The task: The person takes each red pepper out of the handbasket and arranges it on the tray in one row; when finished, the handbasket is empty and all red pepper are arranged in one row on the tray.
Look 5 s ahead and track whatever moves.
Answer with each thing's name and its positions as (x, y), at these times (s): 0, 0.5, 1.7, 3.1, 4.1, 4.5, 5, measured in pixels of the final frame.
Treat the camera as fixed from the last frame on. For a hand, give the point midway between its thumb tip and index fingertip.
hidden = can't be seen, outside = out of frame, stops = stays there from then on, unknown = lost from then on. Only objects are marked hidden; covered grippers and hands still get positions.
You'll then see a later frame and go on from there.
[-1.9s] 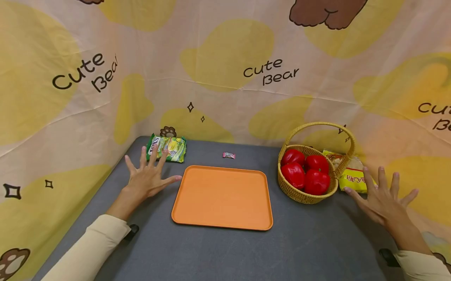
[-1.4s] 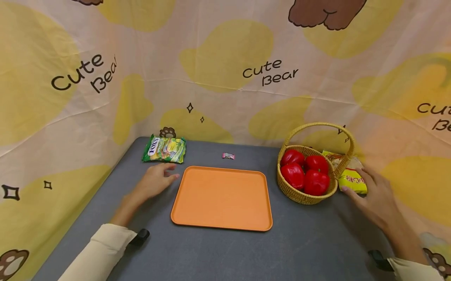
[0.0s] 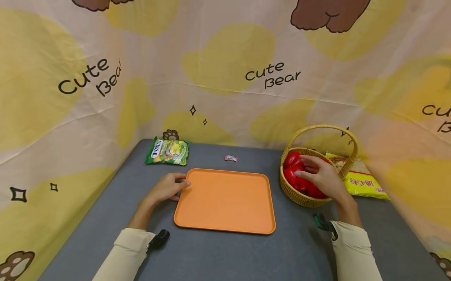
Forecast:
red bell pepper: (295, 178) (295, 177) (299, 181) (297, 168) (258, 177) (241, 178) (220, 177)
right hand: (296, 165) (291, 168) (295, 178) (295, 163) (255, 176) (237, 178) (216, 176)

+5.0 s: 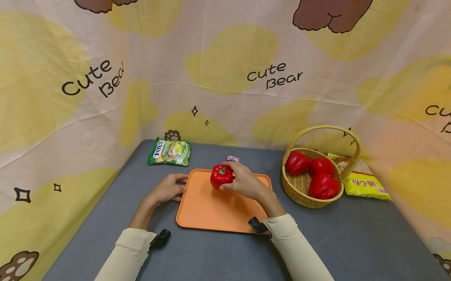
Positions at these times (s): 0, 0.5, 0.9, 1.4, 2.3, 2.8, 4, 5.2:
red bell pepper: (222, 177) (208, 176) (203, 175) stops
right hand: (218, 176) (204, 175) (198, 174) (198, 174) (206, 173) (224, 171) (293, 165) (317, 169)

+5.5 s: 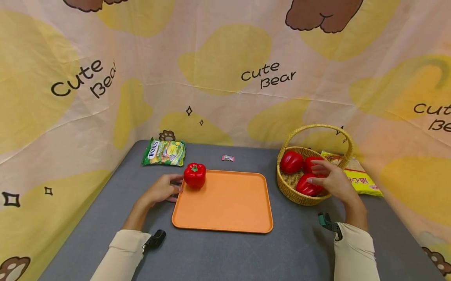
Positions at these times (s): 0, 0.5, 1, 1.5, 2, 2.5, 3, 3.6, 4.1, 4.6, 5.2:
red bell pepper: (311, 184) (310, 184) (310, 185) (308, 184) (305, 183) (304, 183) (303, 182) (306, 175) (301, 171) (279, 173) (252, 180)
right hand: (306, 171) (309, 173) (312, 177) (306, 179) (303, 176) (301, 179) (300, 179) (303, 169) (299, 165) (275, 169) (249, 180)

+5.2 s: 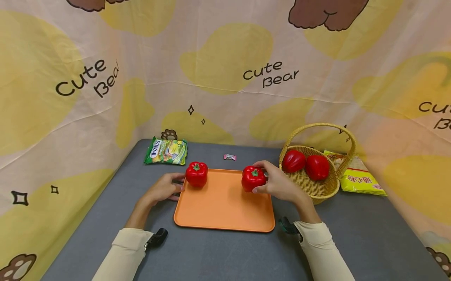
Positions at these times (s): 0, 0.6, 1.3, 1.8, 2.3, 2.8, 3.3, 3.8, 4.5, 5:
red bell pepper: (254, 179) (233, 177) (221, 174) stops
right hand: (251, 179) (229, 176) (217, 174) (216, 175) (216, 174) (216, 173) (227, 173) (252, 175) (287, 170) (298, 157)

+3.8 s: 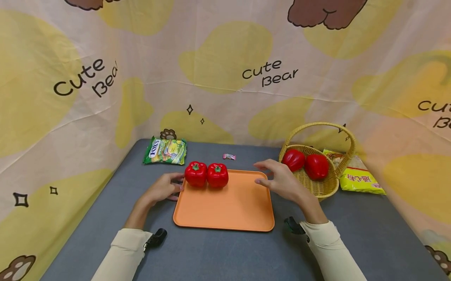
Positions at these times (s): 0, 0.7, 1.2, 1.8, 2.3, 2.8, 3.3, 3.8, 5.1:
red bell pepper: (293, 160) (293, 160) (293, 160) (293, 160) (292, 161) (291, 163) (291, 165) (298, 165) (275, 171)
right hand: (252, 175) (287, 170) (297, 157) (297, 150) (293, 154) (291, 159) (291, 156) (294, 157) (273, 168)

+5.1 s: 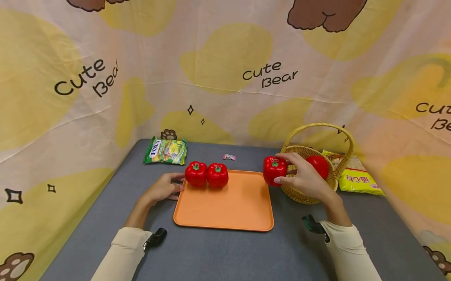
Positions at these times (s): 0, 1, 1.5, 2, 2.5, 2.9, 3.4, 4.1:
red bell pepper: (275, 171) (249, 175) (243, 176) (241, 176) stops
right hand: (273, 168) (247, 174) (241, 174) stops

